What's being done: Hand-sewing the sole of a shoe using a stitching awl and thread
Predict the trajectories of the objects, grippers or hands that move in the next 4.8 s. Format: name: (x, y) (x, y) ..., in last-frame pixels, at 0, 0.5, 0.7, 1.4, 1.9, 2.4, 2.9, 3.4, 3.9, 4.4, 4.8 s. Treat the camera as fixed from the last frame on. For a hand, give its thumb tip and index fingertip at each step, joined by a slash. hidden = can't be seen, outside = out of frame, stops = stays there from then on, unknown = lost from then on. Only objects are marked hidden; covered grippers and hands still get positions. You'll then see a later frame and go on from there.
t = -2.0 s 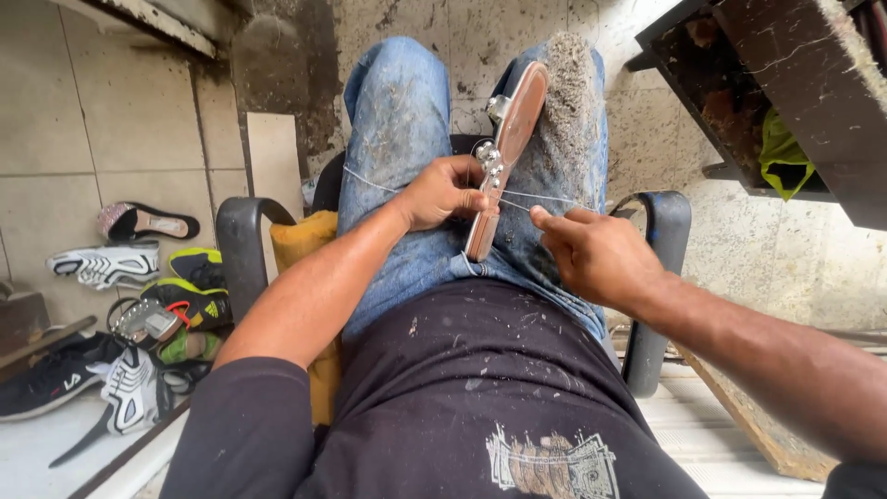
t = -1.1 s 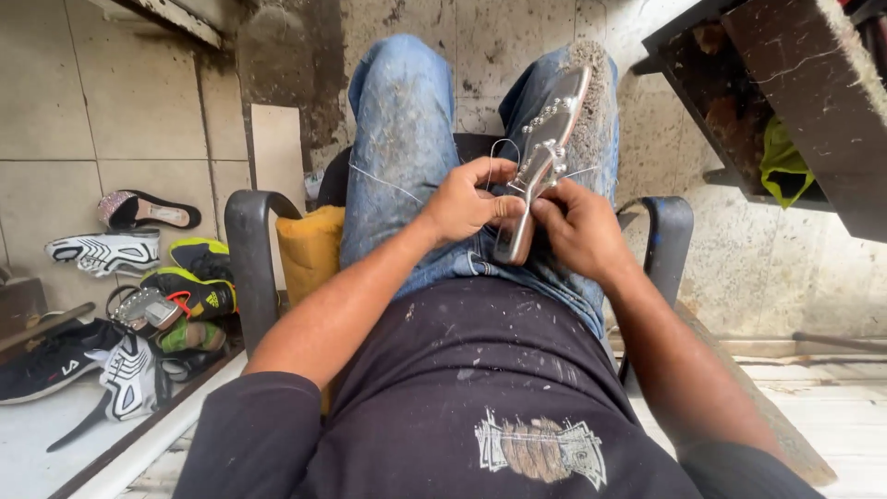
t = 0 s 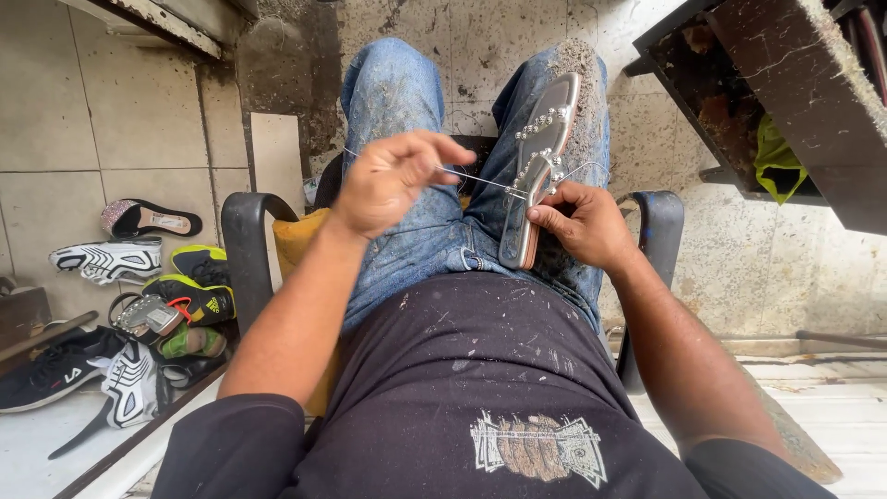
silver sandal with pearl straps: (541, 168) (542, 170) (540, 169) (523, 161) (537, 165) (516, 158) (514, 158) (537, 162) (551, 165) (549, 164) (528, 151)
orange-handled stitching awl: hidden hidden hidden (589, 226) (597, 258) (540, 239) (543, 274) stops
white thread: (464, 175) (401, 190) (398, 191) (396, 190) (406, 185) (406, 179) (406, 180) (404, 179) (402, 180) (401, 178) (390, 172)
left hand: (433, 154)/(444, 170) (506, 197)/(516, 193) (504, 212)/(520, 189) (539, 238)/(500, 206) (526, 227)/(510, 202) (518, 237)/(496, 190) (516, 231)/(499, 191) (535, 230)/(510, 184) (533, 232)/(521, 184) (531, 226)/(523, 178) (519, 224)/(507, 179)
right hand: (528, 211)/(540, 209) (534, 209)/(541, 209) (531, 208)/(539, 211) (505, 212)/(560, 224) (576, 249)/(552, 214) (539, 259)/(543, 235) (536, 206)/(556, 204) (559, 226)/(568, 201) (564, 250)/(585, 241) (563, 251)/(586, 244) (554, 189)/(532, 197)

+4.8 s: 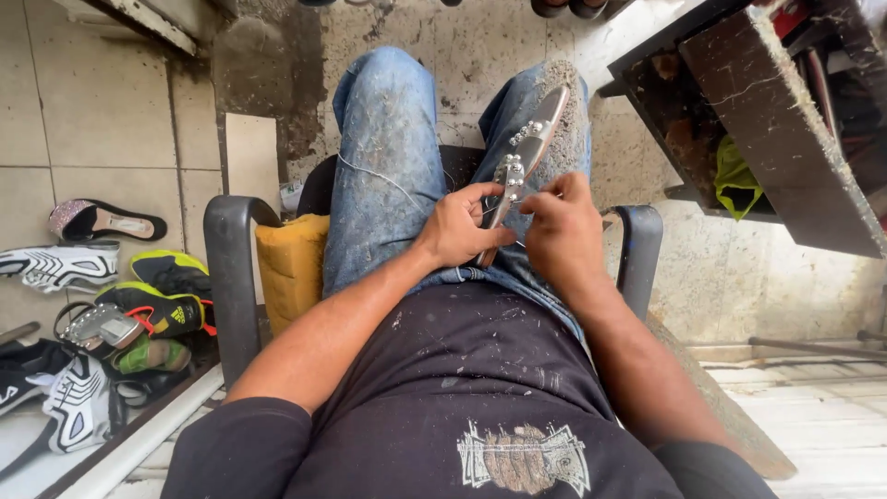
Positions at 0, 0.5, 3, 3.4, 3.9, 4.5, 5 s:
silver sandal with pearl straps: (523, 166) (483, 167) (470, 193) (472, 168) (486, 173) (501, 159) (504, 154)
orange-handled stitching awl: (553, 284) (553, 284) hidden hidden (625, 265) (770, 229) (541, 243)
left hand: (512, 236)/(501, 192) (492, 229)/(473, 188) (333, 235)/(290, 189) (508, 222)/(469, 198) (484, 218)/(473, 186) (479, 200)/(490, 169) (474, 194)/(489, 168)
right hand: (548, 203)/(527, 211) (516, 214)/(523, 212) (547, 233)/(565, 216) (551, 274)/(546, 275) (675, 192)/(645, 201) (760, 264)/(775, 207) (542, 273)/(544, 235)

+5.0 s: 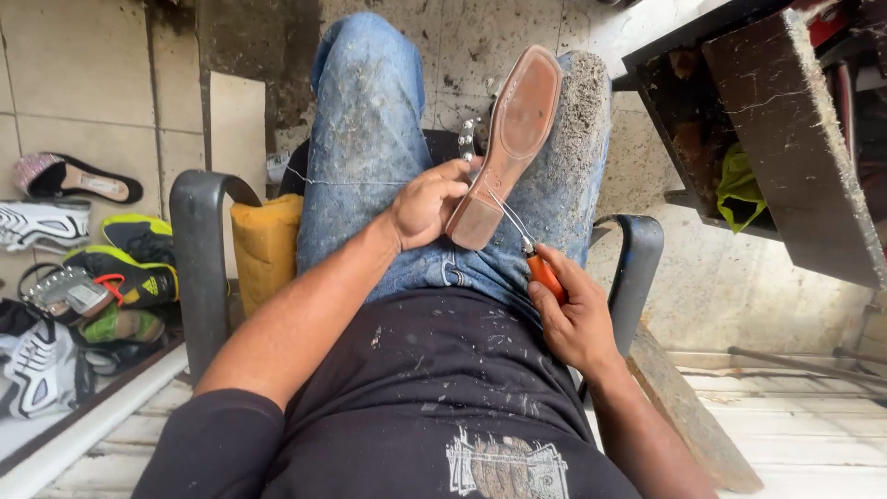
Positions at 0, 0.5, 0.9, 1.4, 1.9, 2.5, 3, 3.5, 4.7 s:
silver sandal with pearl straps: (504, 148) (504, 155) (500, 167) (502, 171) (508, 182) (507, 182) (510, 184) (508, 183) (501, 177)
orange-handled stitching awl: (536, 265) (534, 261) (539, 277) (541, 281) (546, 278) (548, 289) (557, 284) (558, 277) (543, 261)
left hand: (468, 190)/(487, 163) (476, 196)/(488, 163) (484, 217)/(490, 175) (486, 218)/(492, 189) (485, 227)/(489, 205) (489, 229)/(490, 203) (491, 234)/(497, 204) (490, 235)/(496, 206) (482, 226)/(486, 199)
right hand: (534, 283)/(540, 243) (530, 280)/(533, 242) (537, 295)/(538, 259) (540, 296)/(541, 263) (563, 307)/(551, 279) (548, 311)/(550, 276) (558, 303)/(554, 272) (556, 292)/(550, 268) (542, 278)/(538, 260)

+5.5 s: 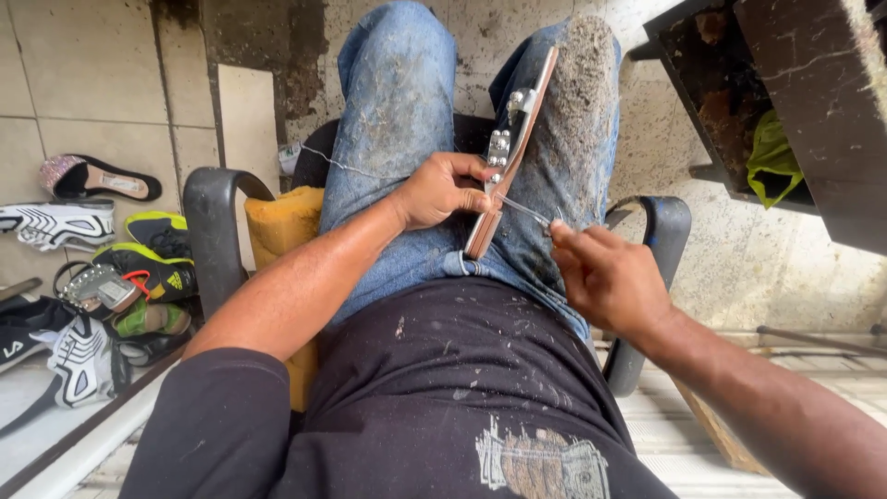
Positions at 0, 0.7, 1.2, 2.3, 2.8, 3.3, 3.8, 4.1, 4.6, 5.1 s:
silver sandal with pearl straps: (510, 152) (509, 150) (527, 155) stops
white thread: (369, 175) (369, 175) (369, 175) (483, 183) (371, 135) (466, 182) (414, 143) (392, 129) (401, 149) (452, 153)
left hand: (492, 204)/(493, 177) (492, 204)/(491, 176) (502, 218)/(502, 175) (483, 186)/(485, 190) (243, 88)/(242, 94) (449, 183)/(453, 186) (345, 116)/(342, 115) (297, 96)/(293, 100) (484, 202)/(503, 142) (415, 123)/(423, 135)
right hand: (561, 252)/(550, 236) (557, 249)/(549, 237) (535, 258)/(553, 200) (529, 208)/(530, 202) (528, 204)/(527, 198) stops

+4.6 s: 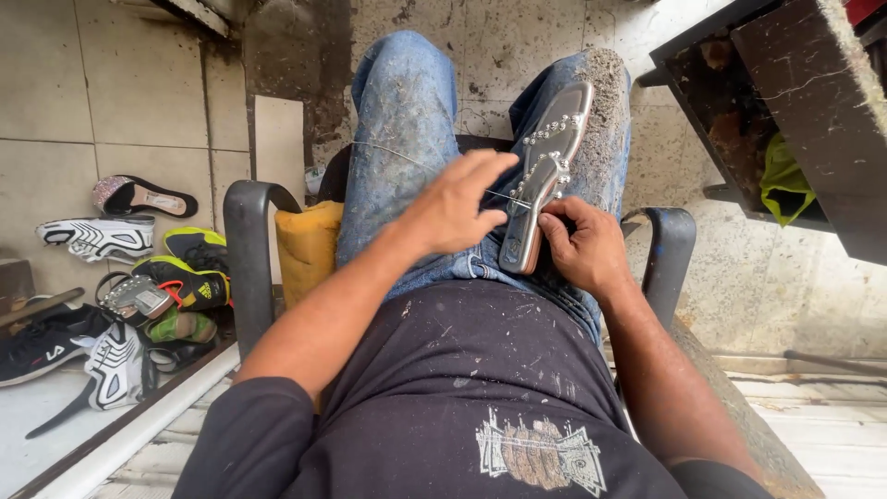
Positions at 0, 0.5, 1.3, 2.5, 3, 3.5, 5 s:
white thread: (423, 166) (469, 169) (428, 144) hidden (477, 162) (496, 185) (416, 164)
left hand: (498, 214)/(515, 159) (436, 141)/(443, 151) unknown
right hand: (542, 215)/(542, 210) (540, 212)/(541, 207) (544, 203)/(541, 205) (544, 218)/(545, 222) (544, 214)/(543, 207) (544, 215)/(543, 209) (519, 221)/(540, 225)

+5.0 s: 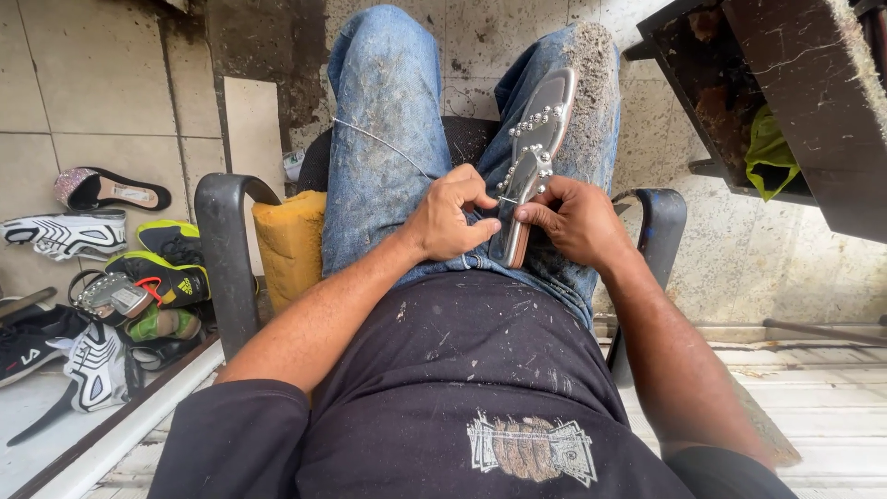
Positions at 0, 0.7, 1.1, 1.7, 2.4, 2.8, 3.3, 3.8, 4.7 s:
silver sandal with pearl straps: (532, 166) (527, 154) (533, 159) (501, 145) (499, 148) (498, 147) (505, 149) (497, 147) (478, 163)
orange-handled stitching awl: hidden (600, 244) (602, 266) (587, 254) (546, 271) stops
white thread: (402, 154) (400, 149) (406, 152) (407, 146) (398, 146) (396, 144) (393, 144) (396, 145) (408, 197)
left hand: (494, 223)/(493, 206) (515, 225)/(503, 179) (520, 229)/(520, 179) (510, 217)/(492, 155) (511, 213)/(493, 150) (510, 211)/(498, 149) (512, 213)/(506, 162) (517, 219)/(494, 160) (276, 191)/(259, 181)
right hand: (511, 212)/(533, 215) (502, 204)/(555, 220) (557, 242)/(547, 219) (557, 263)/(564, 237) (534, 212)/(537, 208) (531, 232)/(542, 207) (535, 268)/(547, 238) (536, 204)/(522, 171) (545, 218)/(554, 230)

